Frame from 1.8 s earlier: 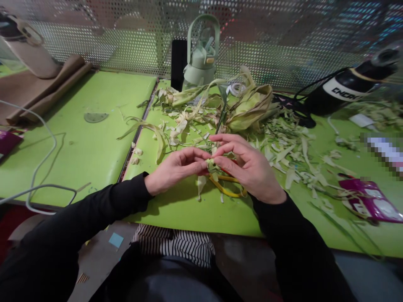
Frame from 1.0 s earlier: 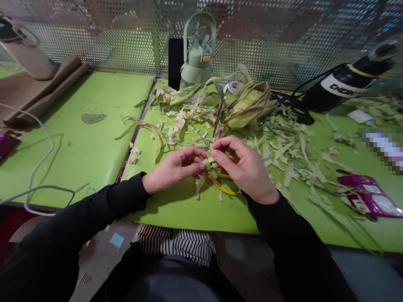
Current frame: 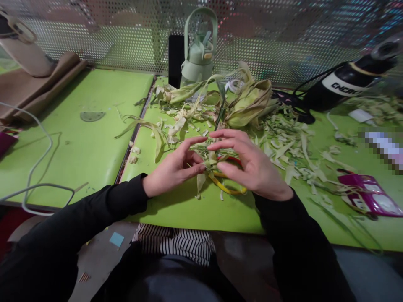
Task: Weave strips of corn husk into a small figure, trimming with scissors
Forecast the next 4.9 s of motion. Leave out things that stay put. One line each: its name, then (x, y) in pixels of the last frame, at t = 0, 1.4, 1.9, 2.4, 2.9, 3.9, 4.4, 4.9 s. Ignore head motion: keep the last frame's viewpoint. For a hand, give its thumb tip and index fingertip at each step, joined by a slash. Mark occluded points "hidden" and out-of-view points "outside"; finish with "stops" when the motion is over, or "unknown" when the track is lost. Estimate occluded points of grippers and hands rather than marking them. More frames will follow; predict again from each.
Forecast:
small woven corn husk figure: (210, 160) (205, 147) (212, 164) (208, 168) (204, 157) (202, 159) (202, 152) (206, 167)
left hand: (207, 167)/(207, 141) (201, 151)/(198, 142) (210, 167)/(210, 157) (203, 183)/(218, 154) (210, 162)/(208, 173) (213, 168)/(200, 159) (203, 152)/(200, 158) (215, 169)/(204, 179)
right hand: (214, 162)/(206, 151) (251, 125)/(248, 112) (212, 149)/(214, 153) (214, 147)/(217, 154) (206, 154)/(213, 163) (208, 166)/(221, 184) (210, 163)/(214, 174) (212, 153)/(209, 161)

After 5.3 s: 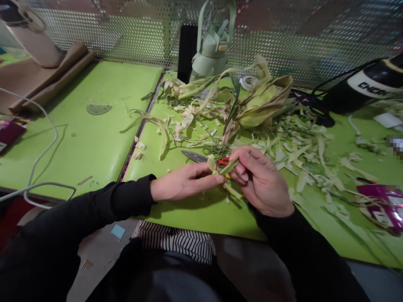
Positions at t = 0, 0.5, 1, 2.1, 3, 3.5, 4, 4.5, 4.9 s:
small woven corn husk figure: (220, 173) (220, 175) (215, 177) (205, 146) (215, 162) (219, 144) (208, 150) (211, 148) (215, 149)
left hand: (227, 181)/(221, 187) (220, 164)/(204, 180) (217, 161)/(206, 180) (200, 140)/(212, 147) (217, 168)/(202, 175) (203, 143)/(214, 139) (216, 155)/(202, 151) (209, 158)/(200, 148) (211, 160)/(205, 151)
right hand: (237, 150)/(232, 161) (210, 154)/(209, 160) (203, 152)/(202, 161) (218, 142)/(217, 147) (214, 172)/(235, 184) (229, 149)/(231, 165) (208, 155)/(212, 156) (221, 144)/(214, 153) (223, 142)/(223, 150)

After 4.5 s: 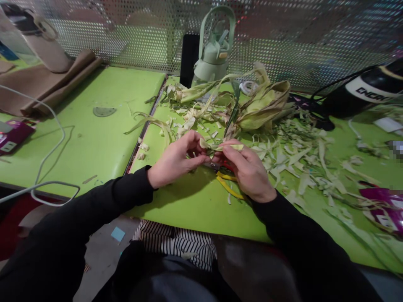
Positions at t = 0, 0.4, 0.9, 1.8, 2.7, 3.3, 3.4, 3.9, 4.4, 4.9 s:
small woven corn husk figure: (213, 148) (217, 150) (213, 148) (210, 147) (212, 143) (209, 157) (209, 164) (207, 188) (248, 268) (213, 145)
left hand: (211, 158)/(202, 149) (213, 160)/(207, 152) (208, 151)/(201, 155) (214, 153)/(207, 140) (202, 131)/(196, 126) (212, 170)/(208, 166) (211, 181)/(213, 173) (216, 203)/(210, 206) (228, 274)/(221, 283) (217, 144)/(212, 144)
right hand: (223, 145)/(216, 154) (224, 143)/(224, 151) (225, 146)/(225, 148) (217, 158)/(215, 157) (221, 149)/(216, 148) (210, 168)/(214, 174) (212, 172)/(220, 183) (214, 209)/(224, 222) unknown

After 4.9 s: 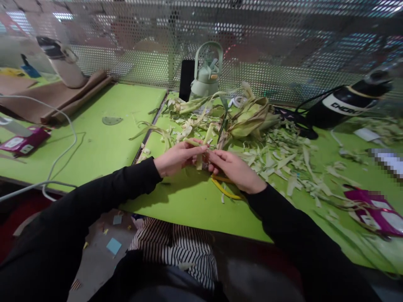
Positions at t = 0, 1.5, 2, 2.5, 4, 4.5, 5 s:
small woven corn husk figure: (207, 148) (211, 163) (208, 174) (201, 190) (200, 197) (203, 175) (202, 170)
left hand: (209, 148)/(206, 148) (204, 187)/(220, 163) (193, 187)/(213, 172) (213, 205)/(210, 199) (214, 208)/(202, 200) (199, 179)/(206, 174) (202, 172)/(197, 173)
right hand: (204, 153)/(207, 165) (208, 170)/(208, 178) (210, 183)/(224, 200) (205, 198)/(220, 210) (208, 209)/(226, 228) (207, 180)/(209, 185) (203, 175)/(202, 166)

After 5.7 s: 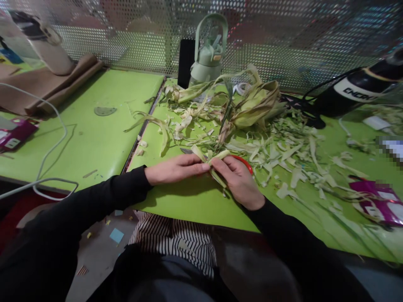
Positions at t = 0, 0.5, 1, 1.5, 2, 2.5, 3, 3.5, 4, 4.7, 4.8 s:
small woven corn husk figure: (207, 163) (205, 165) (201, 193) (203, 171) (205, 180) (203, 192) (201, 158) (208, 158) (216, 144) (202, 158) (202, 160)
left hand: (212, 167)/(205, 175) (209, 167)/(199, 177) (206, 207)/(195, 203) (204, 183)/(205, 180) (207, 195)/(199, 186) (210, 202)/(192, 198) (208, 168)/(201, 158) (204, 164)/(207, 155) (194, 139)/(213, 143) (206, 158)/(201, 155) (205, 162)/(201, 159)
right hand: (212, 158)/(213, 170) (208, 169)/(206, 171) (209, 196)/(220, 207) (223, 166)/(225, 164) (208, 185)/(219, 201) (213, 191)/(233, 210) (221, 170)/(212, 182) (215, 159)/(215, 155) (218, 165)/(222, 144) (207, 171)/(202, 167) (208, 167)/(206, 165)

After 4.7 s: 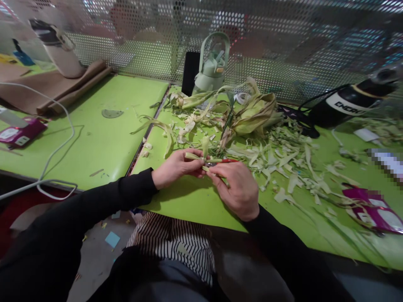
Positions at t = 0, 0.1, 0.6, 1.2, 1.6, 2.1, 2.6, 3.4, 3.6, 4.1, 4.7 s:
small woven corn husk figure: (205, 161) (205, 163) (208, 163) (206, 159) (207, 165) (211, 165) (207, 167) (212, 171) (212, 181) (212, 188) (209, 187)
left hand: (209, 161)/(205, 158) (208, 165)/(204, 162) (210, 167)/(207, 163) (205, 159)/(202, 160) (206, 170)/(206, 165) (212, 173)/(207, 170) (211, 172)/(204, 171) (215, 170)/(209, 175) (216, 178)/(207, 180) (211, 188)/(207, 186) (210, 186)/(206, 184)
right hand: (210, 174)/(205, 169) (211, 170)/(209, 168) (210, 164)/(213, 168) (216, 170)/(210, 165) (210, 171)/(208, 170) (211, 167)/(216, 162) (212, 173)/(207, 168) (213, 172)/(210, 170) (217, 171)/(207, 176) (216, 179)/(205, 183) (206, 180)/(201, 180)

